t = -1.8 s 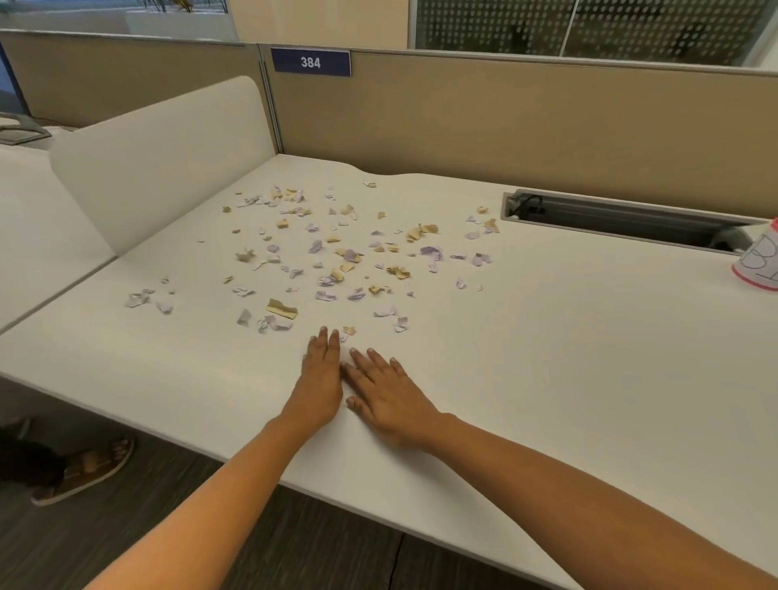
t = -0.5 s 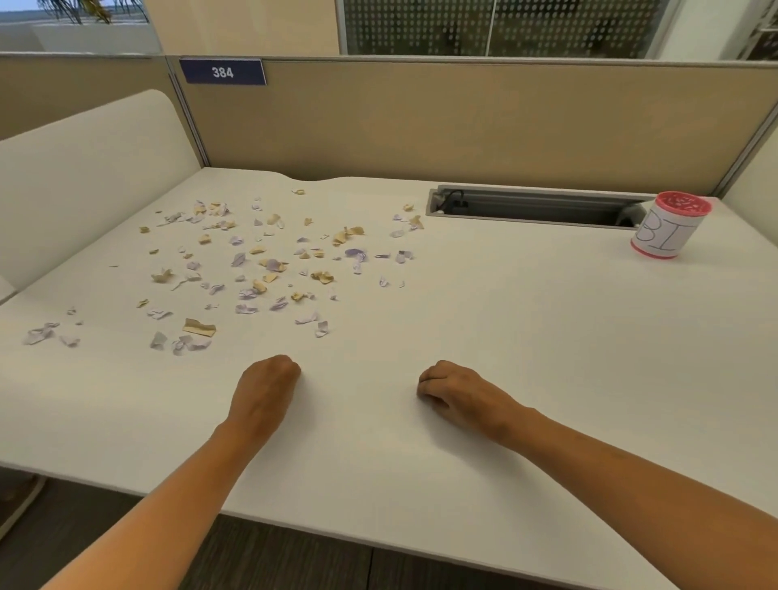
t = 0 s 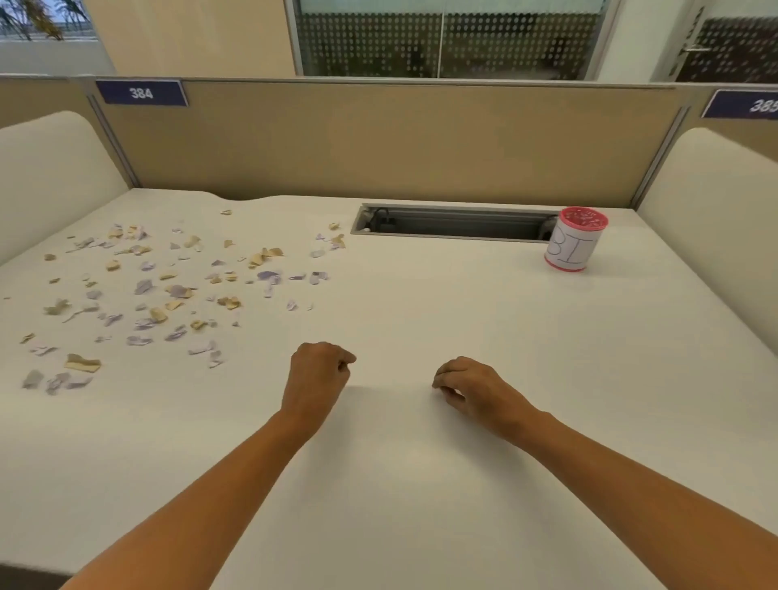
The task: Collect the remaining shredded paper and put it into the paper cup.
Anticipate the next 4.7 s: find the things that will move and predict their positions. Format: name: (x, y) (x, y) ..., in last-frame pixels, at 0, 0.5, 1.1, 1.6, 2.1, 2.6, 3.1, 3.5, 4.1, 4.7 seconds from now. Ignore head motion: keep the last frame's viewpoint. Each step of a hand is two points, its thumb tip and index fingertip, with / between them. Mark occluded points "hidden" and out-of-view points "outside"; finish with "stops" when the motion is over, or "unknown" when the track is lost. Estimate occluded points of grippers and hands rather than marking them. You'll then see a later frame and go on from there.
small bunch of pale paper scraps: hidden hidden (546, 232) (583, 208) hidden hidden hidden hidden hidden hidden
small bunch of white paper scraps: hidden (561, 312) (585, 208) hidden hidden hidden hidden hidden hidden hidden
left hand: (334, 361)/(349, 351) (467, 313)/(477, 308) (546, 225)/(543, 221) (586, 197)/(581, 198) (592, 191)/(578, 197) (538, 286)/(536, 284) (409, 347)/(408, 332) (257, 360)/(230, 327) (215, 350)/(231, 331) (200, 352)/(213, 324)
right hand: (445, 382)/(432, 379) (549, 306)/(536, 302) (587, 201)/(582, 199) (621, 203)/(612, 201) (628, 205)/(619, 202) (578, 290)/(567, 288) (466, 345)/(457, 332) (349, 351)/(346, 328) (250, 322)/(263, 297) (231, 315)/(235, 304)

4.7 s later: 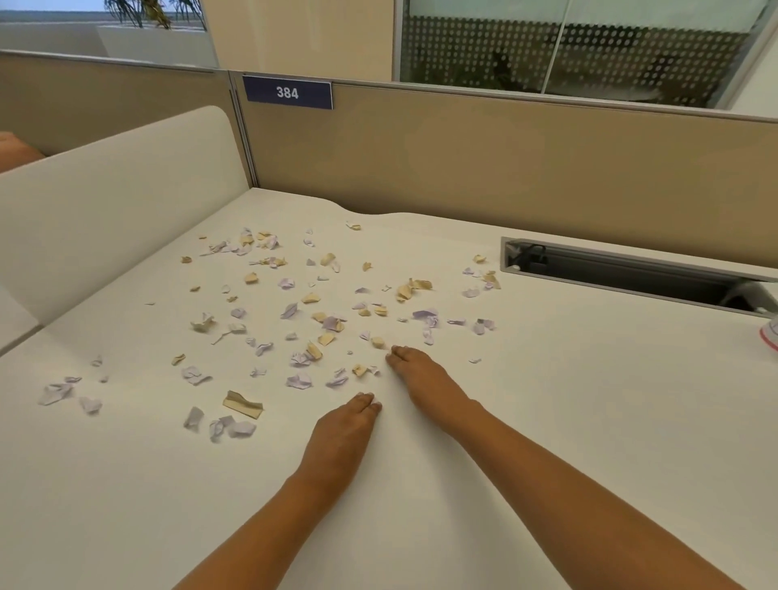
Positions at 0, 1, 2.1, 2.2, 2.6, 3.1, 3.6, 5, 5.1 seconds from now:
bunch of yellow paper scraps: (376, 342) hidden hidden hidden hidden hidden outside hidden hidden
bunch of yellow and white paper scraps: (362, 370) hidden hidden hidden hidden (700, 391) outside hidden hidden
left hand: (368, 410)/(378, 374) (375, 349)/(388, 343) (389, 374)/(400, 378) (402, 384)/(414, 382) (527, 425)/(543, 423) (688, 387)/(690, 381) outside outside (761, 390)/(748, 379)
right hand: (396, 366)/(393, 348) (461, 381)/(447, 357) (468, 422)/(469, 435) (487, 424)/(488, 435) (614, 419)/(597, 416) outside outside outside outside

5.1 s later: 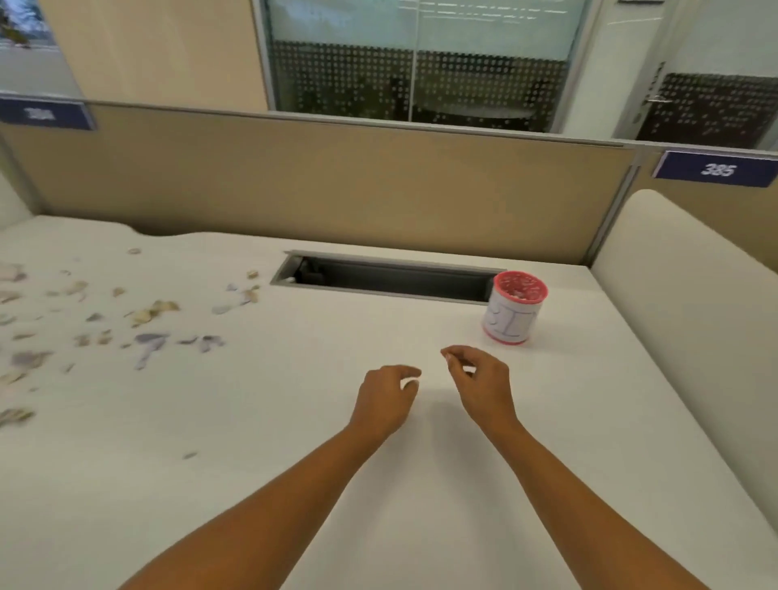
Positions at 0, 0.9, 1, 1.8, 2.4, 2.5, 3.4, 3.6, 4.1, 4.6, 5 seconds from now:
bunch of lilac paper scraps: outside outside outside hidden hidden hidden hidden hidden (44, 470) (173, 436) (266, 411)
bunch of lilac and yellow paper scraps: (15, 417) (15, 417) (15, 417) (23, 415) hidden hidden (135, 458) (200, 460) (288, 468) (317, 470) (353, 463)
left hand: (414, 376)/(419, 366) (1, 487)/outside outside outside outside outside outside/(13, 531) (25, 477)/(46, 464) (38, 485)/(44, 470) (22, 488)/(31, 487) (139, 460)/(144, 458)
right hand: (449, 355)/(443, 348) (97, 477)/(146, 422) (74, 475)/(124, 419) outside/(37, 364) outside outside (132, 459)/(120, 461) (196, 463)/(183, 465) (283, 472)/(269, 477) (311, 477)/(296, 481) (351, 467)/(335, 469)

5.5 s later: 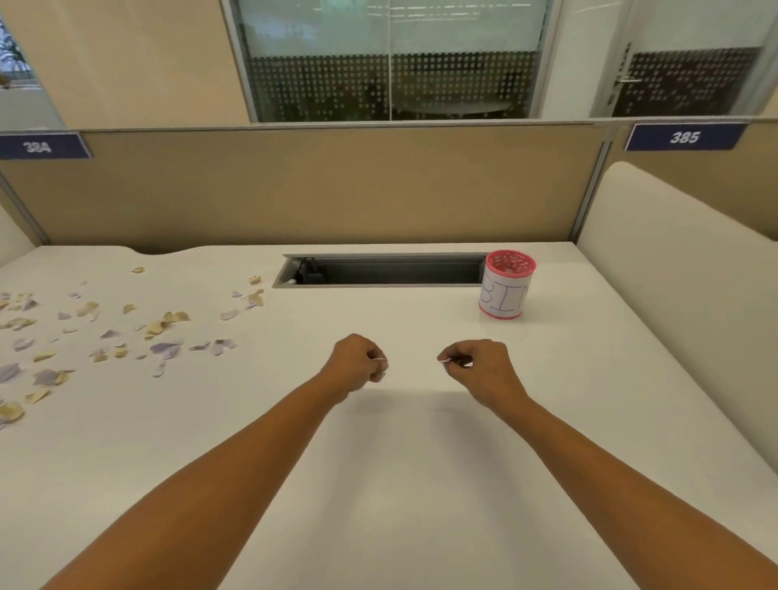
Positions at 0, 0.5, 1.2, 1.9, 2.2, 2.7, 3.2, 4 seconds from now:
bunch of lilac paper scraps: (382, 364) (456, 283) (506, 249) hidden hidden hidden hidden hidden
bunch of lilac and yellow paper scraps: (452, 360) (513, 249) hidden hidden hidden hidden hidden hidden
bunch of lilac paper scraps: (222, 346) (222, 346) (222, 346) (222, 346) (222, 346) (222, 346) (222, 346) (203, 348)
left hand: (379, 363)/(383, 367) (455, 277)/(454, 283) (509, 244)/(508, 249) (508, 242)/(509, 243) (489, 271)/(489, 270) (388, 361)/(391, 359) (190, 392)/(199, 386) (172, 367)/(185, 335)
right hand: (448, 361)/(439, 359) (514, 246)/(515, 244) (536, 252)/(530, 251) (535, 254)/(528, 252) (532, 266)/(530, 264) (434, 340)/(426, 336) (265, 376)/(259, 374) (193, 358)/(200, 331)

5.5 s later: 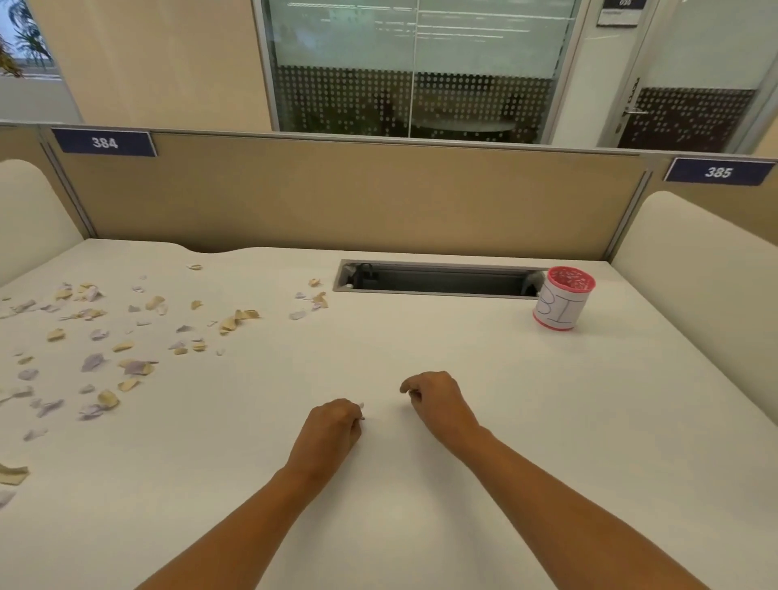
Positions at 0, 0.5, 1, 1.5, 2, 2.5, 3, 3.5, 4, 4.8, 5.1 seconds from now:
bunch of purple paper scraps: (361, 410) (460, 360) (528, 285) (572, 269) hidden hidden hidden hidden hidden hidden hidden
bunch of lilac paper scraps: hidden (526, 341) (583, 270) hidden hidden hidden hidden hidden hidden hidden hidden
small bunch of pale lilac paper scraps: (298, 315) (298, 315) (298, 315) (298, 315) (298, 315) (298, 315) (298, 315) (298, 315) (303, 310) (311, 303) hidden
left hand: (356, 411)/(356, 421) (461, 359)/(460, 364) (531, 281)/(522, 284) (569, 261)/(568, 262) (571, 252)/(565, 256) (499, 331)/(495, 331) (335, 360)/(333, 353) (286, 341)/(283, 324) (307, 306)/(310, 279) (301, 307)/(313, 295) (292, 309)/(298, 312)
right hand: (420, 387)/(402, 385) (532, 339)/(518, 328) (586, 264)/(594, 249) (609, 261)/(605, 256) (605, 265)/(596, 263) (571, 290)/(564, 287) (436, 336)/(424, 340) (330, 352)/(323, 351) (324, 302)/(323, 294) (314, 308)/(313, 289) (317, 315)/(311, 313)

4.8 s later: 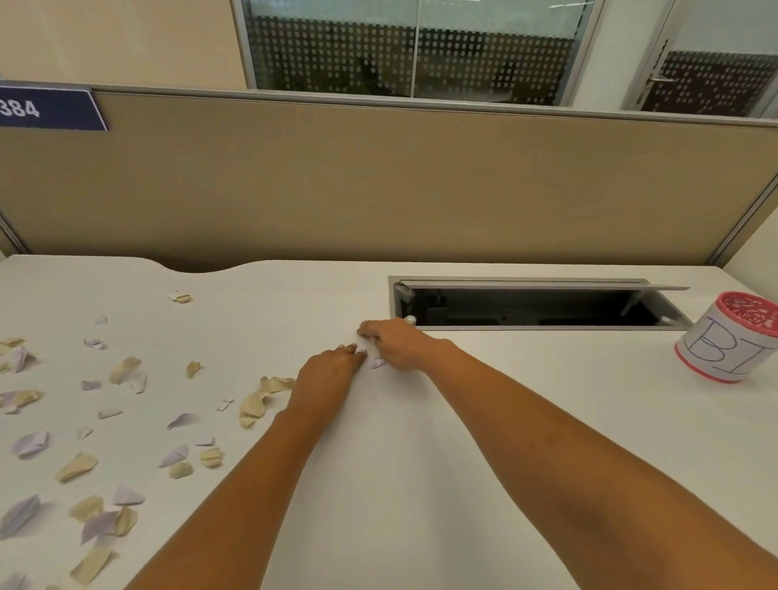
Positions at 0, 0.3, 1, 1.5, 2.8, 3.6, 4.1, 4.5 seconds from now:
bunch of tan and lilac paper scraps: (374, 355) hidden hidden hidden (751, 303) hidden hidden hidden
small bunch of pale lilac paper scraps: (361, 348) hidden hidden hidden (723, 327) (736, 282) hidden hidden
left hand: (353, 360)/(364, 339) (342, 367)/(347, 368) (359, 474)/(366, 511) (510, 529)/(508, 506) (742, 332)/(724, 322) (759, 270)/(733, 281) outside (742, 353)/(723, 349)
right hand: (371, 360)/(362, 327) (385, 378)/(370, 372) (447, 501)/(432, 504) (590, 584)/(554, 571) (769, 296)/(747, 289) outside/(773, 281) outside outside

